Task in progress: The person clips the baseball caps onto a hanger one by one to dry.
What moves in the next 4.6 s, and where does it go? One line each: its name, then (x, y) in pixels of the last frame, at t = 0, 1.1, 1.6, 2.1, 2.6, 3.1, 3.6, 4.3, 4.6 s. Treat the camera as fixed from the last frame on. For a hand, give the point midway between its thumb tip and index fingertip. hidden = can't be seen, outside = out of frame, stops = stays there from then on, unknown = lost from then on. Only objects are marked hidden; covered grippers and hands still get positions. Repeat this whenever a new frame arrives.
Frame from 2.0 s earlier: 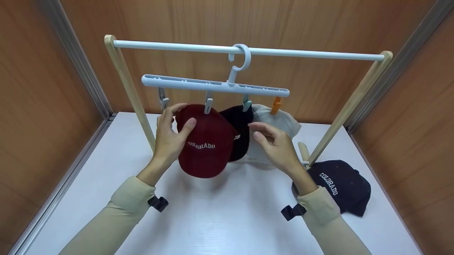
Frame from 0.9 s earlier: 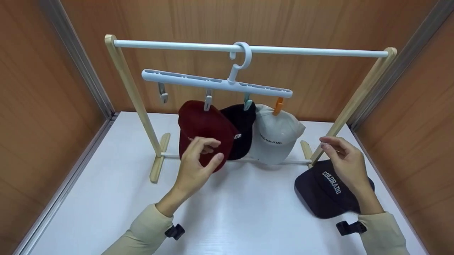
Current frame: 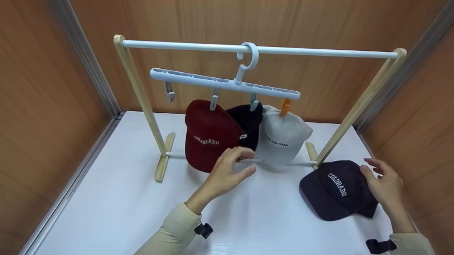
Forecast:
navy Colorado baseball cap: (337, 190) (341, 187) (342, 185) (344, 184) (350, 182) (357, 182) (348, 186) (343, 193) (333, 195)
left hand: (252, 162) (277, 171) (282, 173) (282, 173) (286, 170) (286, 168) (286, 162) stops
right hand: (361, 163) (367, 171) (365, 169) (362, 165) (360, 157) (354, 155) (338, 157) (325, 162) (315, 164)

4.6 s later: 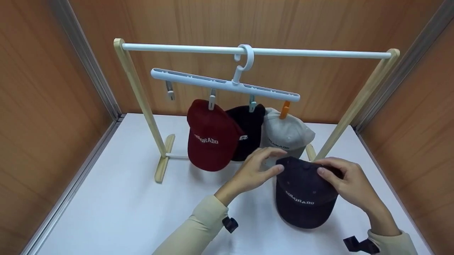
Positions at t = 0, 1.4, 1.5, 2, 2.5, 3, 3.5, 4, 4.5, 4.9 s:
navy Colorado baseball cap: (306, 193) (265, 195) (264, 194) (243, 192) (231, 188) (215, 182) (205, 177) (195, 170) (188, 162) (184, 157)
left hand: (282, 161) (256, 164) (254, 164) (238, 163) (224, 160) (206, 152) (194, 145) (185, 137) (175, 129) (172, 122)
right hand: (312, 167) (275, 165) (273, 165) (256, 165) (243, 162) (225, 157) (214, 150) (205, 143) (197, 135) (193, 129)

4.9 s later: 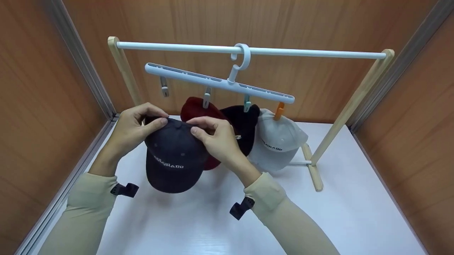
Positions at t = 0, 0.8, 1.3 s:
navy Colorado baseball cap: (175, 155) (180, 148) (182, 148)
left hand: (164, 118) (157, 100) (163, 83)
right hand: (186, 127) (180, 116) (180, 116)

